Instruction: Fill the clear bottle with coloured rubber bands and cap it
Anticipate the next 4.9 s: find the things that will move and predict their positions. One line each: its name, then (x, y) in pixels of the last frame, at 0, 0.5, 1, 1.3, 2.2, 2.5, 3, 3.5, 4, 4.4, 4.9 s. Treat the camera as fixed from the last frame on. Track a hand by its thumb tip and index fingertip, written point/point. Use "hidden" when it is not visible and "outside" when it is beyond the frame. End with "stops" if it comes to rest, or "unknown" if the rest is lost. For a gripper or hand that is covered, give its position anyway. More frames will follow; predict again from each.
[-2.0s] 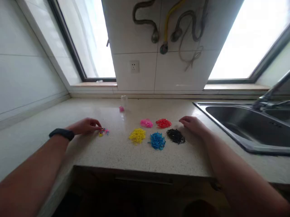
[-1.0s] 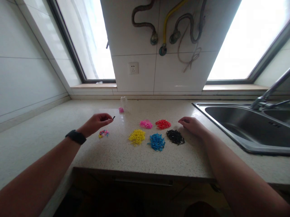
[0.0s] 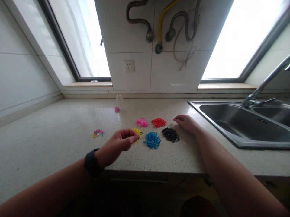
black rubber band: (140, 134) (144, 138) (160, 138) (170, 134) hidden hidden hidden hidden hidden hidden hidden
left hand: (138, 138)/(136, 140) (142, 140)/(141, 143) (160, 140)/(157, 141) (170, 136)/(166, 136) (175, 132)/(173, 131) (155, 126)/(151, 127) (137, 167)/(133, 170) (138, 169)/(134, 169) (138, 170)/(134, 169) stops
right hand: (175, 120)/(174, 121) (175, 120)/(174, 121) (175, 120)/(174, 120) (175, 119)/(174, 120) (175, 119)/(174, 119) (175, 119)/(174, 120) (174, 120)/(174, 121) (173, 117)/(172, 118) (120, 129)/(119, 129) (99, 139)/(105, 134) (110, 132)/(111, 132)

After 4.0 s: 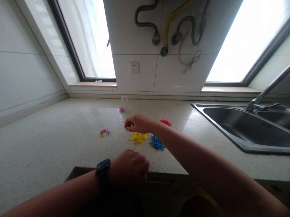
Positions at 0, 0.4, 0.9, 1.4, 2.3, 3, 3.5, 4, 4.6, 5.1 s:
blue rubber band: (109, 134) (111, 134) (113, 133) (132, 126) (165, 126) (159, 135) hidden hidden hidden hidden
left hand: (146, 171)/(141, 170) (148, 172)/(142, 170) (148, 172)/(142, 170) (146, 172)/(142, 170) (147, 170)/(143, 171) (146, 170)/(143, 171) (147, 170)/(143, 171) (145, 170)/(140, 171) (106, 125)/(105, 126) (103, 130)/(106, 129)
right hand: (128, 130)/(126, 129) (106, 139)/(111, 134) (117, 133)/(117, 133) (135, 127)/(135, 128) (167, 129)/(168, 128) (163, 137)/(162, 136) (163, 132)/(163, 133) (170, 121)/(170, 123) stops

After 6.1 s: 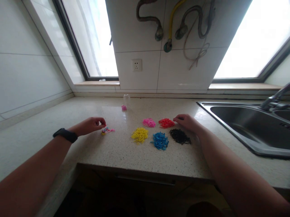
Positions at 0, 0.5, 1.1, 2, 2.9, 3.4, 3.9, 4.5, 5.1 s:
red rubber band: (104, 126) (121, 130) (142, 137) (167, 123) hidden hidden hidden hidden hidden
left hand: (105, 126)/(104, 127) (122, 129)/(120, 128) (142, 138)/(140, 135) (168, 123)/(168, 122) (108, 120)/(108, 118) (107, 121)/(109, 121) stops
right hand: (174, 119)/(174, 121) (174, 120)/(173, 122) (173, 120)/(173, 122) (174, 119)/(173, 121) (174, 120)/(173, 121) (173, 118)/(172, 120) (130, 126)/(130, 125) (114, 131)/(117, 130) (116, 129)/(118, 129)

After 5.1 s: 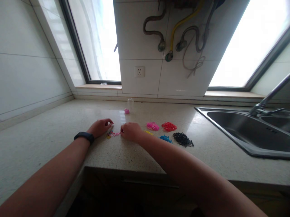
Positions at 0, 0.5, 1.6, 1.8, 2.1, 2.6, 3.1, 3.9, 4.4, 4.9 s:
pink rubber band: (119, 134) (117, 134) (158, 117) (165, 118) (165, 119) (158, 124) (155, 124) hidden hidden hidden
left hand: (112, 125)/(113, 124) (112, 125)/(113, 124) (112, 125)/(112, 125) (112, 125)/(112, 125) (112, 126)/(112, 125) (113, 126)/(112, 125) (113, 126)/(112, 126) (112, 125)/(112, 125) (112, 131)/(114, 131) (112, 132)/(113, 132)
right hand: (122, 132)/(123, 132) (120, 132)/(119, 131) (159, 117)/(159, 118) (166, 118)/(165, 119) (167, 120)/(166, 120) (160, 123)/(160, 123) (158, 122)/(157, 122) (181, 119)/(180, 119) stops

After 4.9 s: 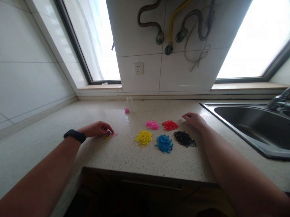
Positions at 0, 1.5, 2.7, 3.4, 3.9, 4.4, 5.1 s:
blue rubber band: (110, 133) (135, 124) (158, 142) hidden hidden hidden hidden
left hand: (110, 132)/(112, 132) (133, 126)/(132, 127) (156, 144)/(154, 143) (137, 128)/(137, 126) (105, 120)/(105, 121) (106, 123)/(107, 123) (106, 122)/(106, 122)
right hand: (183, 116)/(183, 117) (183, 116)/(183, 117) (183, 117)/(182, 117) (183, 117)/(182, 117) (183, 117)/(182, 117) (182, 118)/(182, 118) (147, 116)/(146, 116)

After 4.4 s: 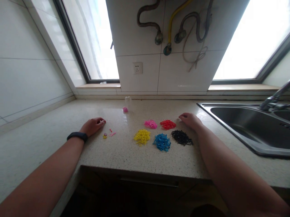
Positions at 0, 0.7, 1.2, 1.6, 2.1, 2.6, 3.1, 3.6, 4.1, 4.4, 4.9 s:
pink rubber band: (113, 134) (113, 134) (113, 134) (113, 134) (134, 125) (158, 113) (154, 116) (153, 120) hidden hidden hidden
left hand: (105, 122)/(105, 122) (104, 121)/(105, 121) (105, 121)/(105, 122) (104, 121)/(105, 122) (104, 121)/(105, 122) (105, 122)/(104, 122) (104, 122)/(104, 122) (105, 122)/(105, 122) (105, 122)/(105, 122) (105, 122)/(105, 122) (109, 127)/(109, 127)
right hand: (180, 117)/(179, 118) (145, 115)/(145, 115) (117, 131)/(116, 130) (115, 132)/(116, 132) (135, 125)/(134, 126) (158, 114)/(158, 115) (156, 116)/(155, 118) (154, 119)/(155, 119) (167, 113)/(168, 115) (175, 117)/(174, 118) (176, 117)/(174, 118)

